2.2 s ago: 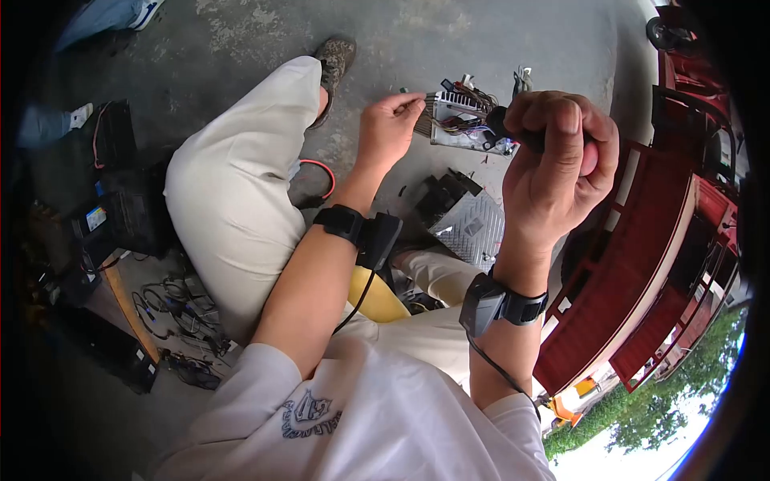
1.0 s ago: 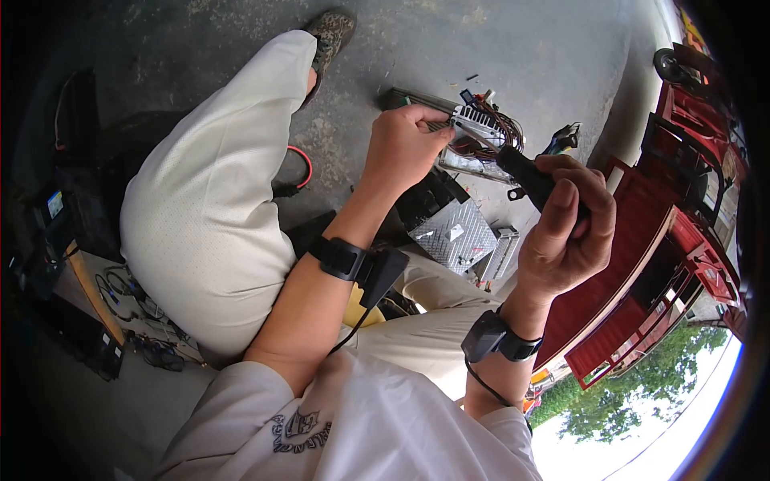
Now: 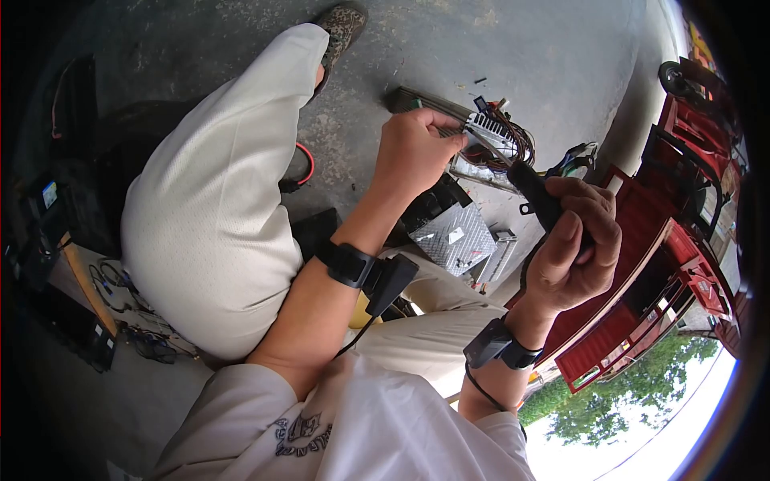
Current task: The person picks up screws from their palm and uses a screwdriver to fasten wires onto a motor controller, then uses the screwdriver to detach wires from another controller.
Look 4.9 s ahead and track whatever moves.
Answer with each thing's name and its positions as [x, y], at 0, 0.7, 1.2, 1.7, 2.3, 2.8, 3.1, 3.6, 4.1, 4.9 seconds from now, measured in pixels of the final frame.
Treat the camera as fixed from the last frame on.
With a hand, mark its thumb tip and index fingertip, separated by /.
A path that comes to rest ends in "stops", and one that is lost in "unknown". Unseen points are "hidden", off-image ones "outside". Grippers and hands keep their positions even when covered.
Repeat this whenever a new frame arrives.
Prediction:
black and red screwdriver: [521, 176] [531, 164] [528, 161] [530, 164] [530, 166] [534, 164] [530, 165] [535, 163] stops
left hand: [465, 142]/[453, 135] [465, 140]/[455, 137] [465, 139]/[455, 134] [465, 139]/[453, 133] [469, 135]/[465, 114] [467, 138]/[475, 120] [464, 135]/[474, 121] [465, 133]/[474, 121] [464, 133]/[470, 125] [466, 134]/[471, 126]
right hand: [565, 203]/[575, 197] [566, 203]/[587, 173] [559, 207]/[575, 168] [554, 203]/[573, 171] [551, 205]/[580, 175] [558, 204]/[583, 170] [533, 210]/[579, 175] [553, 200]/[574, 169] [560, 200]/[569, 170] [542, 207]/[573, 170]

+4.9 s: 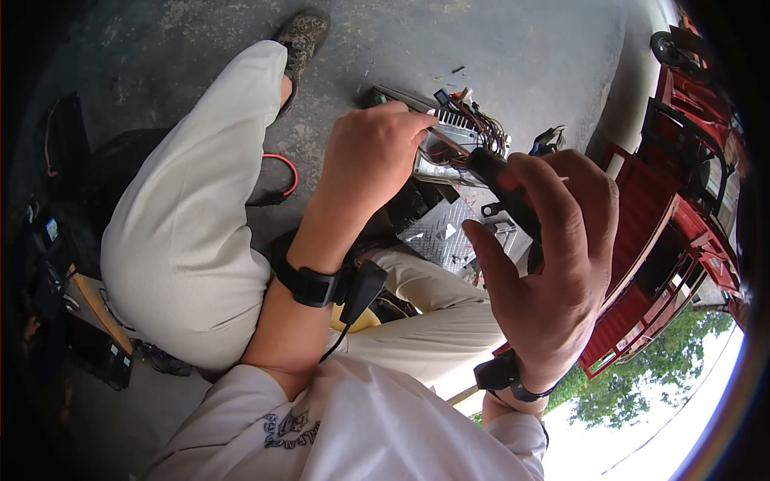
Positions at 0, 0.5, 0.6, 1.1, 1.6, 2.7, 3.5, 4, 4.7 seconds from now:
black and red screwdriver: [485, 165] [492, 170] [492, 170] [495, 171] [501, 192] [514, 202] [563, 269] [461, 294] [427, 250]
right hand: [495, 212]/[522, 167] [514, 209]/[532, 174] [512, 207]/[530, 172] [518, 195]/[550, 175] [511, 207]/[540, 183] [540, 204]/[563, 184] [576, 298]/[612, 294] [507, 298]/[521, 274] [444, 185]/[428, 189]

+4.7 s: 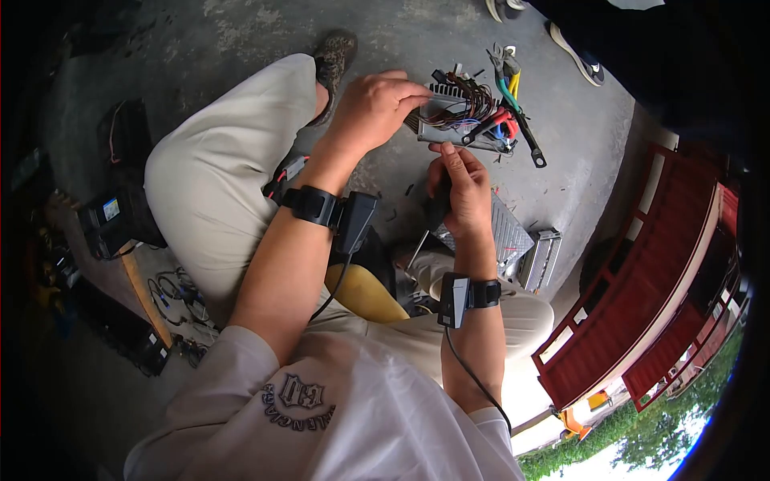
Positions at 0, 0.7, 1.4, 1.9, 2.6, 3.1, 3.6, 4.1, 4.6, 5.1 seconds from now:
black and red screwdriver: [436, 212] [431, 211] [432, 209] [433, 207] [436, 206] [433, 206] [432, 209] [514, 196] [516, 159] [515, 157]
left hand: [420, 98]/[423, 91] [423, 99]/[427, 90] [421, 98]/[424, 88] [422, 101]/[428, 92] [430, 97]/[423, 88] [377, 43]/[383, 57] [390, 54]/[393, 55] [410, 118]/[395, 82] [427, 155]/[418, 81] [429, 149]/[424, 78]
right hand: [443, 145]/[433, 154] [447, 141]/[432, 149] [443, 139]/[434, 150] [444, 138]/[435, 152] [445, 140]/[432, 149] [442, 141]/[430, 151] [441, 145]/[432, 159] [478, 179]/[527, 163] [479, 159]/[511, 109] [485, 151]/[505, 107]

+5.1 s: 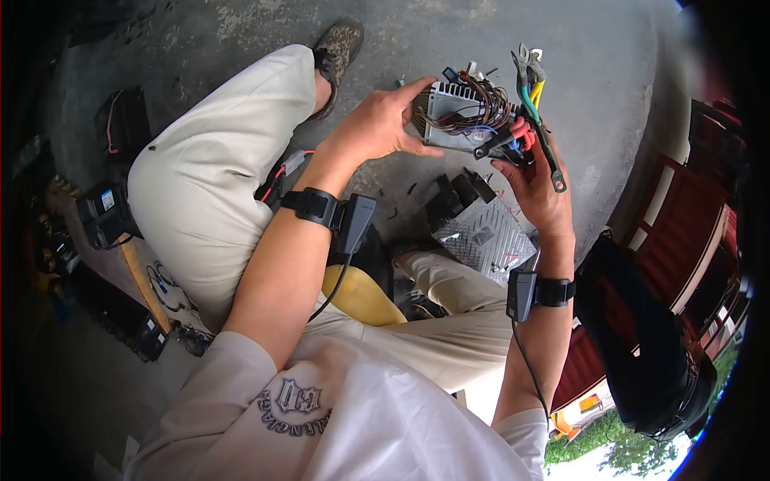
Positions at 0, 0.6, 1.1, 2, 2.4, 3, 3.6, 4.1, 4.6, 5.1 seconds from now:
black and red screwdriver: [527, 172] [510, 267] [506, 223] [432, 137] [422, 131] [410, 117] [443, 121] [453, 118] [445, 123] [440, 113]
finned silver motor controller with colored wires: [463, 119] [465, 122] [459, 121] [448, 114] [439, 113] [441, 115] [442, 116] [448, 118] [448, 116] [443, 97]
left hand: [435, 156]/[433, 77] [415, 140]/[418, 99] [419, 157]/[415, 144] [447, 147]/[431, 178] [450, 147]/[435, 168] [452, 152]/[430, 171] [453, 154]/[428, 174] [453, 157]/[427, 175] [449, 158]/[423, 170] [431, 129]/[428, 116]
right hand: [495, 163]/[521, 116] [566, 278]/[567, 267] [619, 385]/[635, 292] [530, 176]/[539, 132] [516, 150]/[513, 121] [474, 81]/[484, 74] [486, 127]/[493, 97] [493, 104]/[517, 112] [484, 134]/[491, 108] [461, 150]/[460, 98]

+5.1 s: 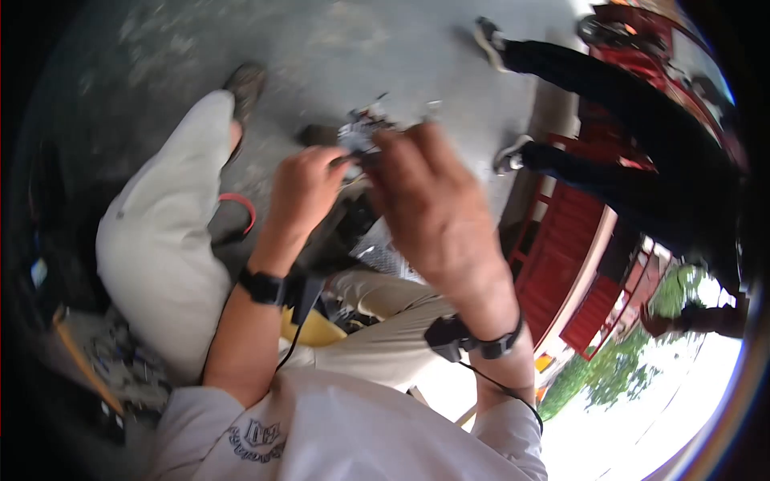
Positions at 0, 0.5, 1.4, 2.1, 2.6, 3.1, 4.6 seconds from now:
black and red screwdriver: [371, 161] hidden hidden hidden hidden hidden [439, 296]
finned silver motor controller with colored wires: [353, 136] [392, 156] [397, 164] [397, 158] [392, 152] [385, 143] [380, 154]
left hand: [345, 164]/[341, 154] [417, 189]/[418, 185] [424, 202]/[424, 197] [415, 194]/[414, 187] [405, 179]/[403, 172] [393, 166]/[389, 158] [344, 161]/[328, 151]
right hand: [387, 185]/[384, 149] [330, 161]/[336, 157] [347, 119]/[369, 112] [339, 110]/[353, 112] [340, 92]/[355, 94] [340, 115]/[347, 117] [469, 307]/[471, 299]

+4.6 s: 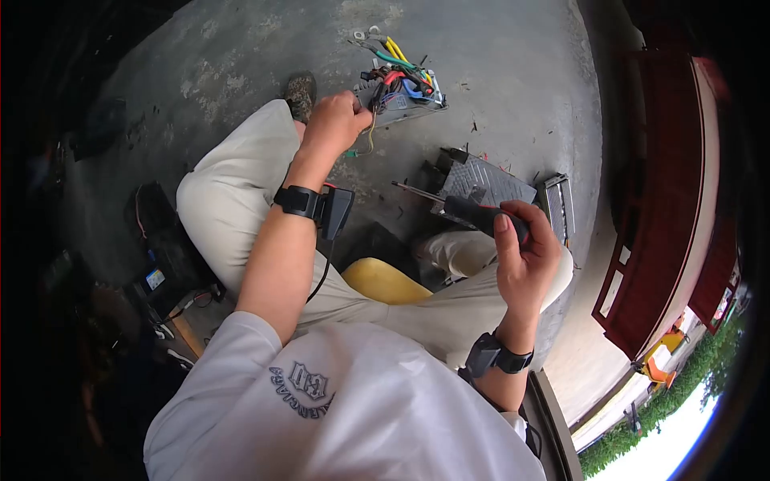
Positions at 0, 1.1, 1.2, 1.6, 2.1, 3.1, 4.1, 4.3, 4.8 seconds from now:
black and red screwdriver: [458, 208] [397, 132] [399, 131] [392, 132] [389, 120] [378, 131] [382, 121] [381, 147] [391, 154]
finned silver motor controller with colored wires: [399, 100] [387, 96] [386, 96] [386, 95] [382, 95] stops
left hand: [366, 115]/[353, 112] [366, 112]/[355, 112] [367, 110]/[356, 110] [366, 111]/[356, 111] [364, 113]/[356, 110] [364, 111]/[356, 110] [364, 111]/[358, 108] [365, 109]/[359, 107] [349, 95]/[345, 95]
right hand: [499, 218]/[504, 210] [405, 120]/[427, 118] [407, 118]/[428, 115] [407, 121]/[426, 117] [406, 111]/[423, 109] [396, 120]/[411, 112] [403, 116]/[419, 109] [400, 129]/[416, 119] [409, 129]/[421, 122]

